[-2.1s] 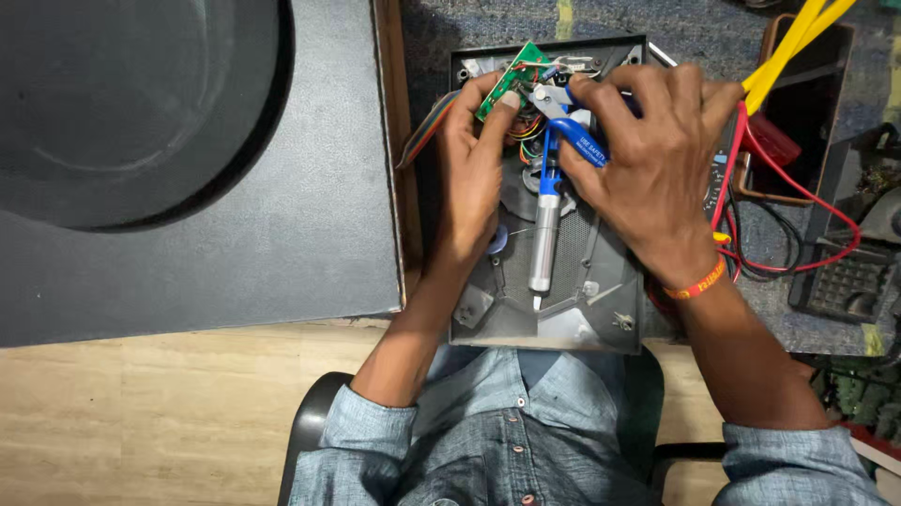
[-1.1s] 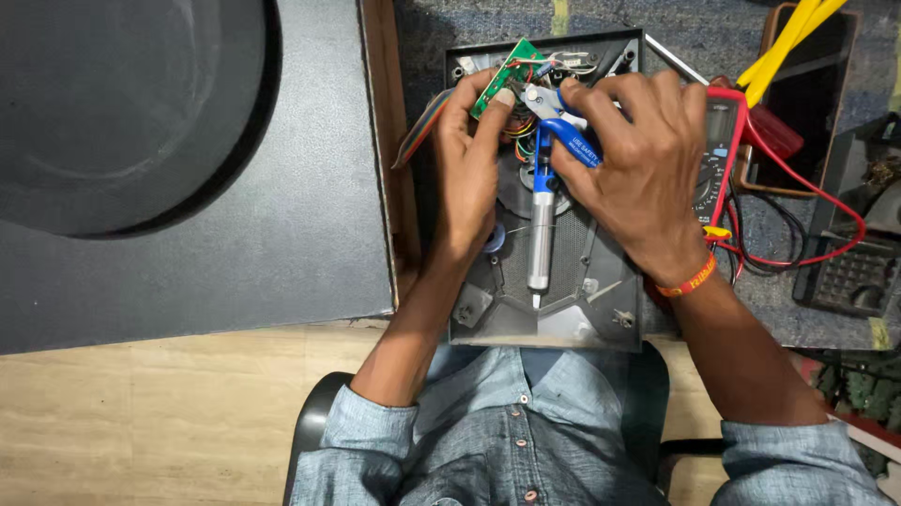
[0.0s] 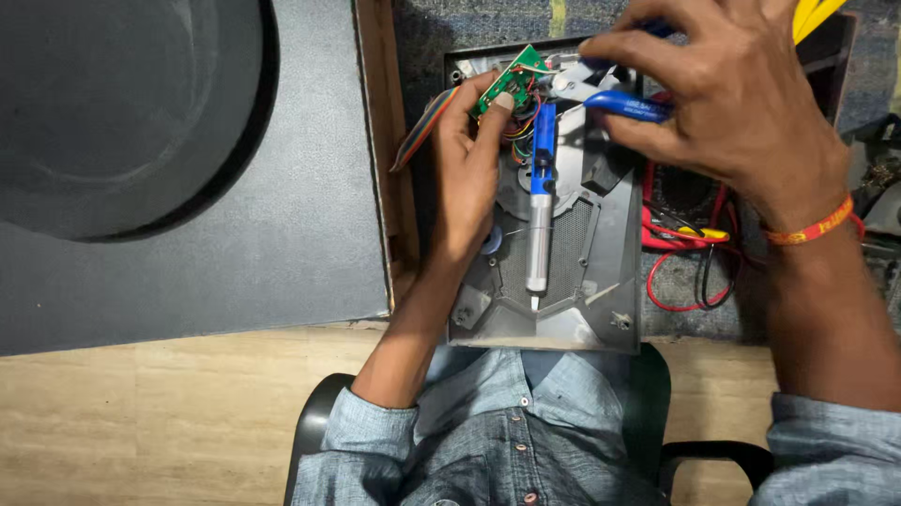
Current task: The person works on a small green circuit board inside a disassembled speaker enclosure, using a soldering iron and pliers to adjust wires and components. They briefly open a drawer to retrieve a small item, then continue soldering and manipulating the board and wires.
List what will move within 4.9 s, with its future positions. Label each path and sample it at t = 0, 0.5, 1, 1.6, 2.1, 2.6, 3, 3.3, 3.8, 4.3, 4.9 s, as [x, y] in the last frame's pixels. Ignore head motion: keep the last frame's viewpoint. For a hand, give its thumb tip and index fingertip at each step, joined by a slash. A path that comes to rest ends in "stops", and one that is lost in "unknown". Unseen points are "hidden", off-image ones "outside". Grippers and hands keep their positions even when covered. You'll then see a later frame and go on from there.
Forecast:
blue-handled cutting pliers: [608, 84] [615, 45] [644, 31] [680, 14] stops
right hand: [614, 118]/[609, 57] [623, 79]/[626, 15] unknown

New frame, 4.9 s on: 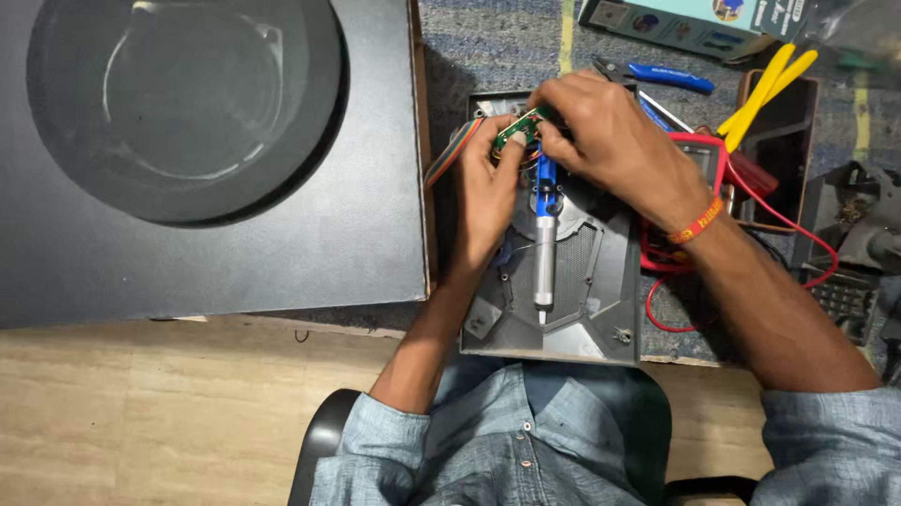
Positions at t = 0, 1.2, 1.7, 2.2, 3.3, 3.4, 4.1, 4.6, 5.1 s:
small green circuit board: [521, 129] [525, 127] [533, 142] [533, 145] [532, 131] stops
grey soldering iron: [890, 246] [890, 246] [890, 246] hidden [658, 316] [656, 317] [652, 312] [651, 226] [636, 227]
right hand: [537, 134]/[541, 107] [812, 200]/[832, 169] outside unknown

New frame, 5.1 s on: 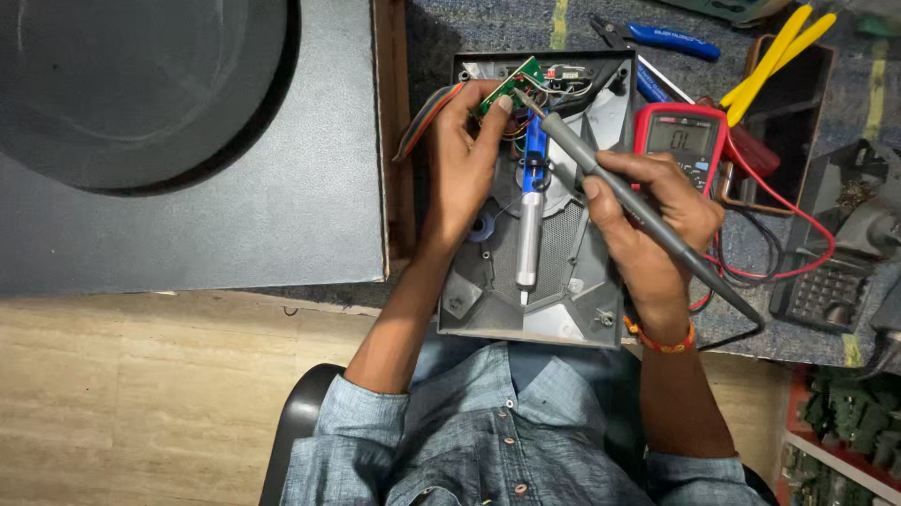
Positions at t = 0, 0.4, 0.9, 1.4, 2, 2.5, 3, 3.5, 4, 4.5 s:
small green circuit board: [510, 89] [511, 91] [511, 93] [508, 94] [510, 97] [515, 116] stops
grey soldering iron: [622, 193] [630, 179] [648, 168] [654, 184] [664, 228] [703, 247] [706, 252] [688, 230] [662, 211] [659, 186]
left hand: [507, 99]/[516, 97] [507, 102]/[516, 98] [507, 106]/[516, 99] [503, 105]/[513, 99] [508, 108]/[512, 101] [498, 149]/[484, 101] [499, 228]/[498, 211] [480, 179]/[495, 173] [484, 157]/[480, 148] [490, 153]/[484, 135]
right hand: [589, 177]/[606, 156] [604, 169]/[616, 153] [624, 149]/[624, 147] [633, 162]/[636, 157] [660, 233]/[657, 195] [711, 255]/[702, 218] [710, 255]/[702, 216] [676, 231]/[681, 199] [641, 202]/[662, 170] [623, 183]/[633, 151]

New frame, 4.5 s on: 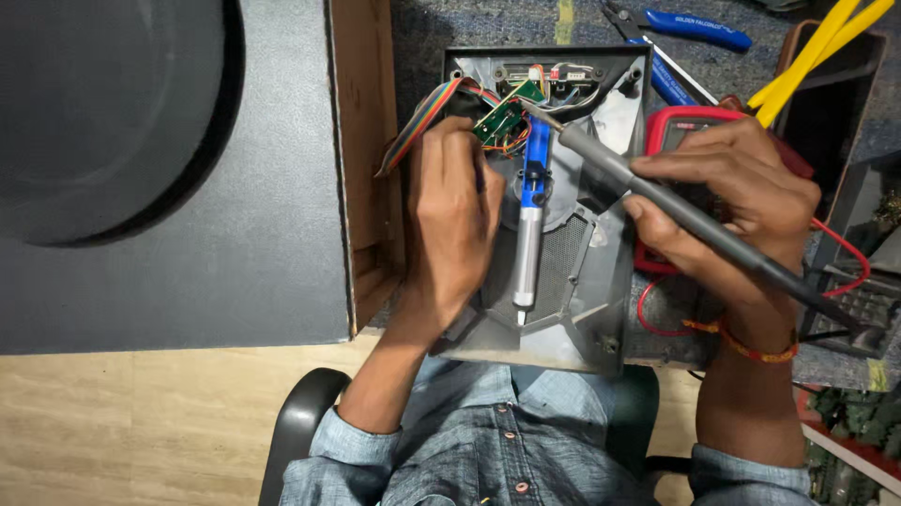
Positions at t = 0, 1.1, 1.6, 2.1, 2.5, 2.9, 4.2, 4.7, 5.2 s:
right hand: [632, 202]/[646, 165] [616, 213]/[629, 167] [616, 214]/[629, 166] [614, 210]/[628, 167] [613, 209]/[627, 166] [612, 213]/[627, 167] [618, 212]/[635, 165] [614, 212]/[631, 167] [610, 215]/[628, 169]

